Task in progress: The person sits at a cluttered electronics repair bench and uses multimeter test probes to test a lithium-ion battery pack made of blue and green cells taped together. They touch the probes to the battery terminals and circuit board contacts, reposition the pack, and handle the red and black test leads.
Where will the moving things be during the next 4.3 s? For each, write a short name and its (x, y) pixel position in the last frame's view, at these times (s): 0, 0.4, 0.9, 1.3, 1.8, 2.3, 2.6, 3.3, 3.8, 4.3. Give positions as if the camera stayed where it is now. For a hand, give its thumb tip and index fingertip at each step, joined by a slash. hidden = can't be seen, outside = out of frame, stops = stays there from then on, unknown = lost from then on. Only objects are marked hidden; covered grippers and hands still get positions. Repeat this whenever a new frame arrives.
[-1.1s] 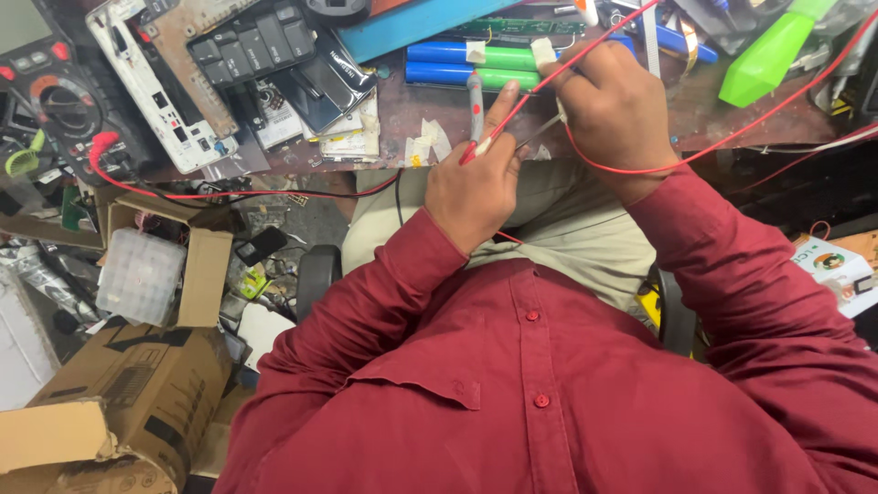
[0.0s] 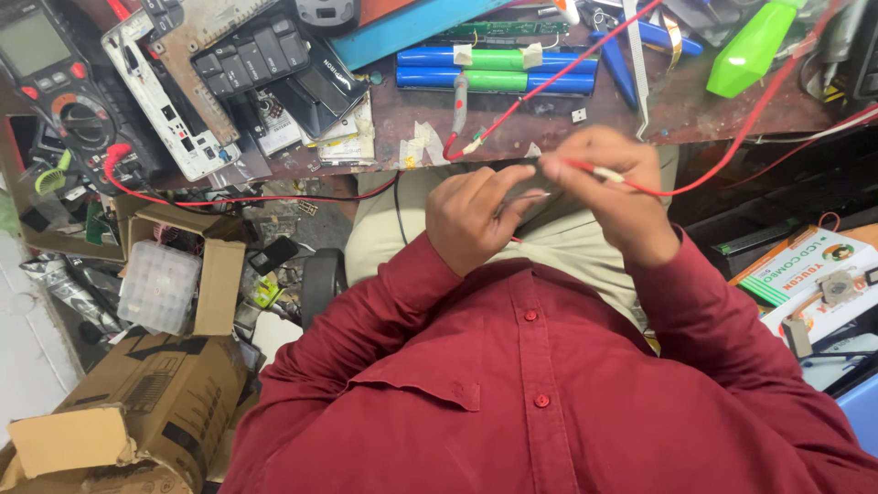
red test lead wire: (672, 191) (627, 178) (699, 208) (714, 178) (715, 164) (705, 133) (692, 129) (693, 120) stops
thin metal blade tool: (530, 195) (541, 221) (578, 298) hidden hidden hidden hidden hidden hidden hidden
small white adhesive pad: (532, 55) (532, 55) (532, 55) (532, 55) (532, 55) (532, 55) (531, 45) (528, 18) outside hidden
blue and green battery pack: (495, 71) (495, 71) (495, 71) (495, 71) (495, 71) (495, 71) (497, 72) (516, 71) stops
left hand: (529, 195)/(525, 178) (539, 205)/(535, 196) (540, 258)/(534, 256) (550, 53)/outside outside (531, 143)/(544, 99) (528, 83)/(525, 32) (521, 14)/outside (516, 22)/outside outside
right hand: (554, 170)/(550, 163) (541, 238)/(526, 217) (567, 265)/(567, 255) (589, 209)/(590, 199) (587, 199)/(589, 186) (565, 122)/(561, 77) (557, 117)/(556, 62) stops

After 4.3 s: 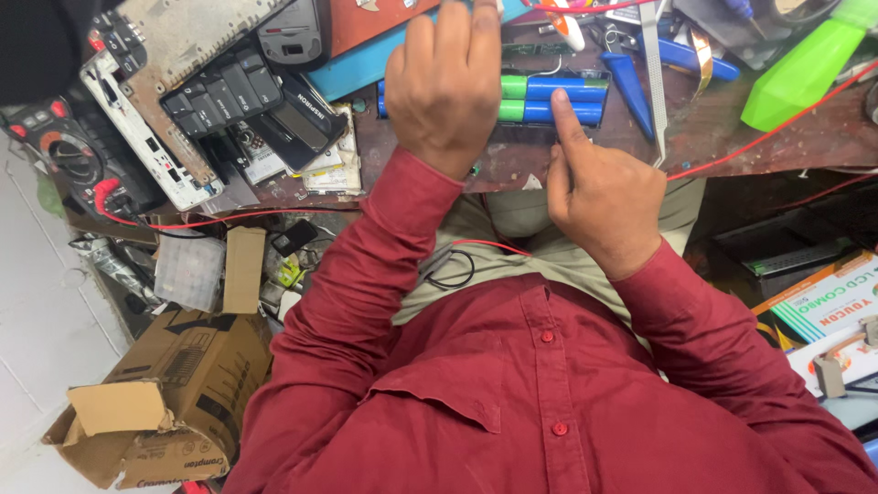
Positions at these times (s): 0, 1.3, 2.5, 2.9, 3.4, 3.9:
red test lead wire: (711, 163) (710, 172) (713, 149) (725, 152) stops
blue and green battery pack: (505, 100) (521, 104) (478, 99) (486, 102) (469, 105) (474, 109)
left hand: (487, 24)/outside (521, 85)/(508, 85) (521, 99)/(515, 90) (522, 99)/(512, 95) (515, 73)/(507, 88) (516, 83)/(514, 71)
right hand: (560, 150)/(555, 90) (557, 154)/(556, 97) (558, 96)/(554, 86) (548, 101)/(546, 91) (548, 101)/(532, 84) (547, 94)/(534, 78)

